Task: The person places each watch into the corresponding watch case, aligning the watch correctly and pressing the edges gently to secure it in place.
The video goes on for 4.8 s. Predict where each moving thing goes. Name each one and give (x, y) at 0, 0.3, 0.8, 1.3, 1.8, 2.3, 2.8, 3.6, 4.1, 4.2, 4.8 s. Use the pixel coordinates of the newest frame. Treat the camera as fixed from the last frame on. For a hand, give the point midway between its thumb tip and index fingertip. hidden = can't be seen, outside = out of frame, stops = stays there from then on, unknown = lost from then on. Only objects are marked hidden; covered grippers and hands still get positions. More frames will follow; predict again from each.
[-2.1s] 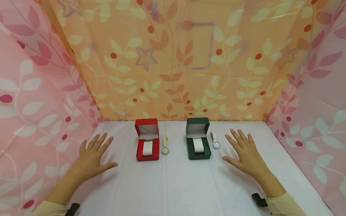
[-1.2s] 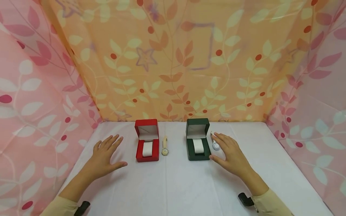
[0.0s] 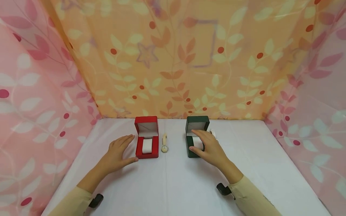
left hand: (135, 149) (137, 147) (137, 144) (142, 143) (144, 144) (146, 146) (147, 147) (146, 146) stops
right hand: (190, 141) (187, 139) (179, 140) (171, 141) (167, 142) (165, 143) (166, 147) (165, 148) (165, 149) (165, 148) (167, 145)

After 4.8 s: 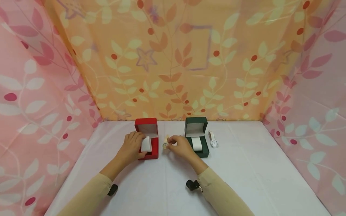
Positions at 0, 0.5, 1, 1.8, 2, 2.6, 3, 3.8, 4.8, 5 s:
gold watch with cream strap: (166, 145) (167, 144) (170, 143) (179, 144) (180, 144) (180, 144) (179, 145) (180, 144) (177, 138) (177, 138)
white watch cushion: (146, 144) (145, 142) (150, 143) (160, 145) (163, 146) (170, 148) (172, 149) (175, 147) (174, 142) (173, 142)
left hand: (144, 145) (143, 144) (149, 144) (158, 147) (161, 148) (169, 150) (172, 150) (174, 149) (172, 144) (172, 144)
right hand: (166, 145) (168, 144) (171, 145) (179, 145) (180, 144) (181, 144) (180, 144) (181, 143) (179, 147) (179, 148)

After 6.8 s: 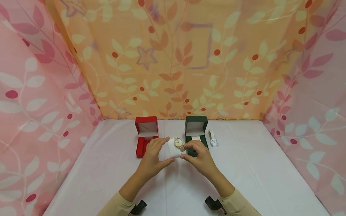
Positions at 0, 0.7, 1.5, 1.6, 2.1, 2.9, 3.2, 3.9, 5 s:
gold watch with cream strap: (178, 143) (177, 144) (176, 144) (176, 145) (178, 148) (179, 151) stops

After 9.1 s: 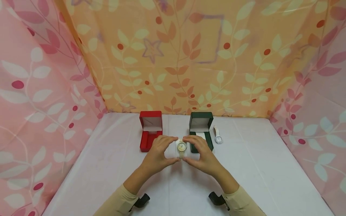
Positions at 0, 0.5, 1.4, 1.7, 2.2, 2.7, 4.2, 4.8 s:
gold watch with cream strap: (182, 147) (183, 148) (182, 150) (181, 149) (180, 148) (180, 148) (156, 136) (152, 134)
white watch cushion: (182, 148) (181, 149) (181, 149) (181, 148) (180, 148) (180, 147) (156, 138) (152, 135)
left hand: (179, 151) (179, 151) (178, 151) (177, 150) (177, 150) (176, 149) (151, 139) (148, 136)
right hand: (182, 151) (181, 150) (181, 152) (182, 149) (183, 149) (183, 149) (158, 138) (155, 135)

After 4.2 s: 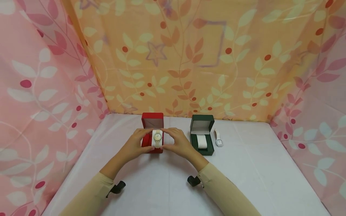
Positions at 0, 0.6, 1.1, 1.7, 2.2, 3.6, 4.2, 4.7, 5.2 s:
left hand: (153, 139) (149, 136) (149, 135) (148, 137) (148, 138) (149, 141) (148, 141) (148, 140) (144, 137)

